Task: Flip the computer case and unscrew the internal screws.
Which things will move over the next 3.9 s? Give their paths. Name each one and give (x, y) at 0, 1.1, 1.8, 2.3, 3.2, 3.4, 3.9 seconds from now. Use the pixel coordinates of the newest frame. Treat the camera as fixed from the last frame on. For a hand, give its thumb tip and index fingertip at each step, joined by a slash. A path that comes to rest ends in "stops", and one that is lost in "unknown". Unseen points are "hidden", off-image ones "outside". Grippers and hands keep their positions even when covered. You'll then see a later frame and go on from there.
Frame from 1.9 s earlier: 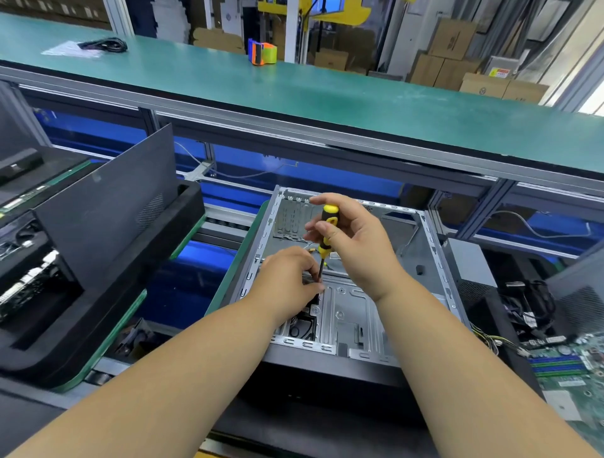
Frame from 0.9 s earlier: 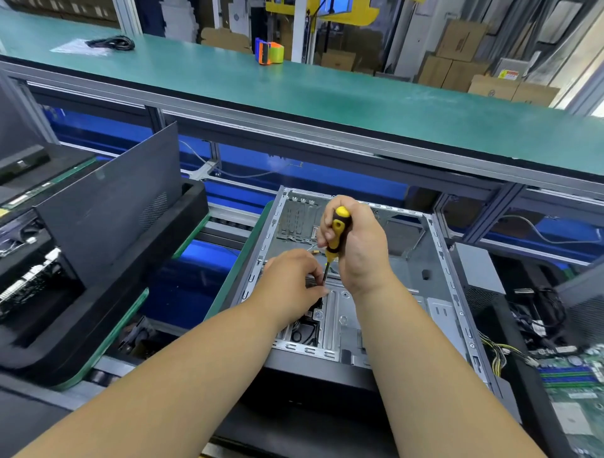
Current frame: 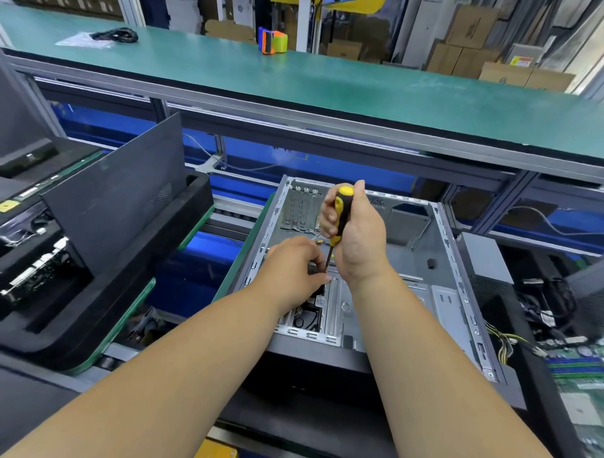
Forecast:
yellow and black screwdriver: (339, 225) (318, 235) (337, 228) (340, 228) (341, 225) (340, 225) (329, 229)
left hand: (334, 275)/(323, 272) (323, 269)/(318, 268) (333, 276)/(324, 272) stops
right hand: (355, 180)/(324, 200) (312, 197)/(314, 212) (343, 188)/(331, 207) (354, 184)/(328, 199) (353, 187)/(342, 201) (351, 189)/(330, 201) (332, 193)/(321, 203)

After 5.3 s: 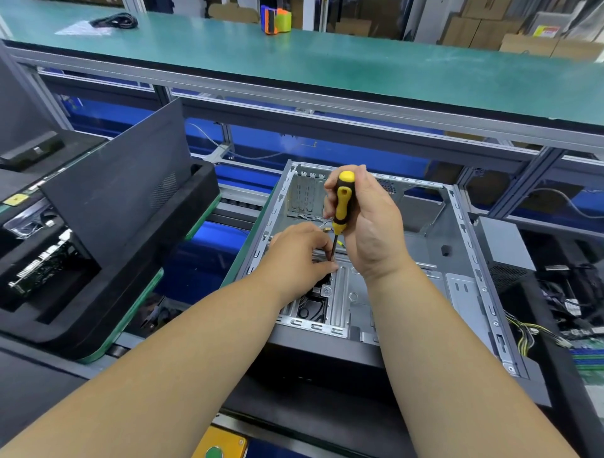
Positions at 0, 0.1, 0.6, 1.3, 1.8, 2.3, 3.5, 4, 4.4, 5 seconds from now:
right hand: (354, 167)/(326, 184) (358, 165)/(326, 186) (355, 166)/(333, 185) (363, 167)/(332, 186) (363, 170)/(346, 181) (363, 171)/(354, 184) (368, 166)/(346, 185) (365, 168)/(332, 184) (360, 170)/(346, 182) (356, 172)/(339, 187)

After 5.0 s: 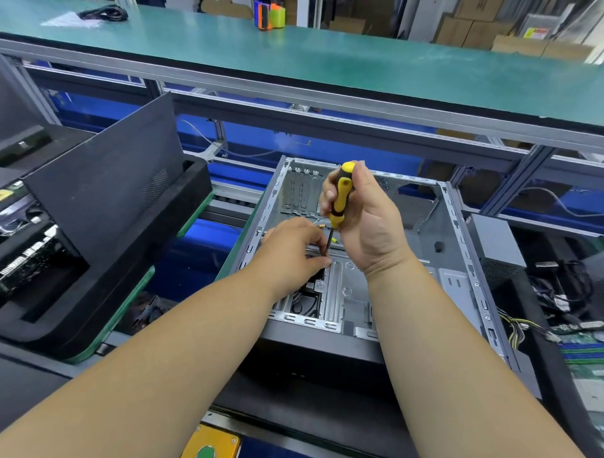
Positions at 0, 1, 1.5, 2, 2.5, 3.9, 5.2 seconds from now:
yellow and black screwdriver: (339, 204) (349, 203) (344, 202) (342, 199) (345, 201) outside (598, 278)
left hand: (333, 258)/(325, 252) (333, 259)/(327, 252) (333, 258)/(326, 251) (332, 257)/(326, 249) (333, 256)/(326, 250) (585, 263)/(598, 288) (423, 277)/(428, 276)
right hand: (350, 166)/(332, 182) (376, 158)/(333, 184) (361, 159)/(328, 186) (357, 163)/(332, 180) (371, 160)/(326, 184) (590, 294)/outside (580, 255)/(531, 246)

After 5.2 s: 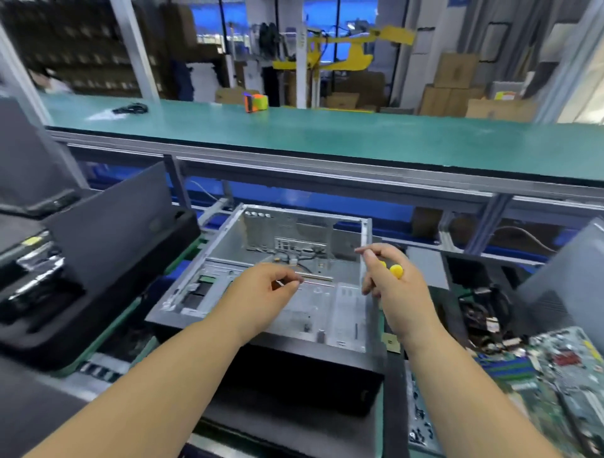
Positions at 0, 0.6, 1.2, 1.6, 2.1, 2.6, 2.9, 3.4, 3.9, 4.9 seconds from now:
yellow and black screwdriver: (391, 270) (254, 269) (250, 272) (239, 268) (238, 264) (230, 253) (239, 253) (237, 260) (229, 255) (229, 247)
left hand: (296, 279)/(302, 280) (223, 297)/(229, 282) (220, 286)/(241, 285) (229, 288)/(241, 288) (228, 291)/(240, 289) (228, 290)/(241, 289) (247, 268)/(251, 270) (247, 282)/(243, 286) (245, 286)/(236, 290) (245, 291)/(243, 286)
right hand: (369, 253)/(357, 252) (253, 244)/(258, 270) (248, 246)/(260, 270) (242, 245)/(248, 267) (237, 241)/(245, 259) (228, 247)/(228, 247) (232, 242)/(228, 242) (234, 208)/(223, 232) (229, 214)/(235, 230) (230, 216)/(231, 222)

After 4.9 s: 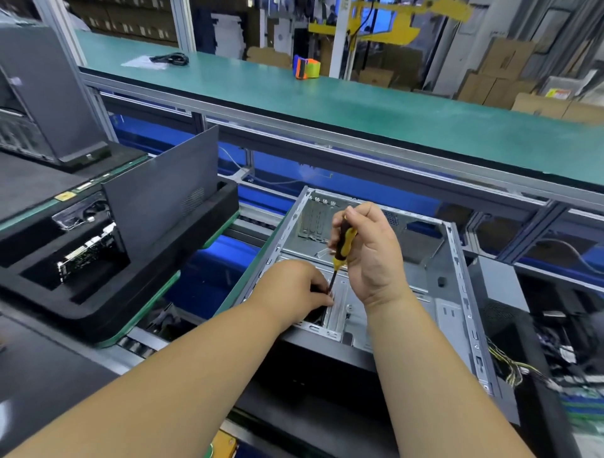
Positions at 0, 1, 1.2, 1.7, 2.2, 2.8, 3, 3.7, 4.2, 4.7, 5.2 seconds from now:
right hand: (344, 213)/(350, 222) (359, 205)/(332, 222) (359, 203)/(336, 218) (348, 209)/(331, 222) (349, 207)/(342, 223) (355, 208)/(345, 223) (354, 210)/(343, 221) (347, 212)/(337, 224) (352, 204)/(341, 220) (355, 208)/(328, 222) (357, 209)/(341, 219)

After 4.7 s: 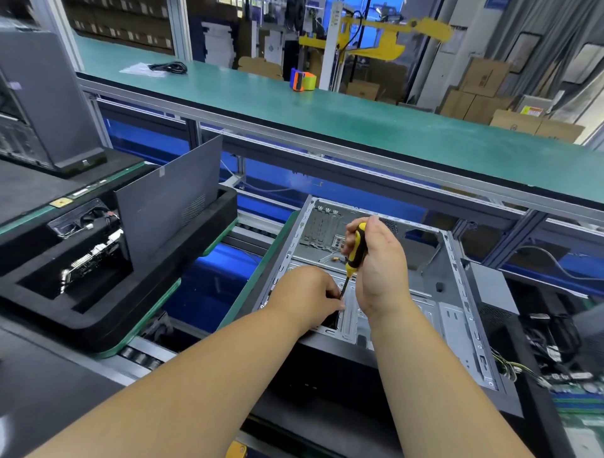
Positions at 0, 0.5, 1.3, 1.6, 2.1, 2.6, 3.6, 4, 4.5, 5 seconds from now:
left hand: (346, 300)/(339, 299) (346, 300)/(339, 299) (346, 300)/(340, 299) (346, 301)/(337, 303) (347, 300)/(341, 298) (345, 301)/(338, 301) (345, 305)/(341, 297) (333, 299)/(341, 295) (344, 300)/(342, 295) (343, 302)/(343, 297)
right hand: (369, 218)/(346, 231) (371, 219)/(357, 228) (381, 217)/(346, 232) (359, 220)/(356, 237) (384, 219)/(356, 235) (372, 218)/(340, 229) (366, 221)/(358, 235) (369, 221)/(342, 226) (372, 222)/(360, 234) (377, 218)/(365, 237)

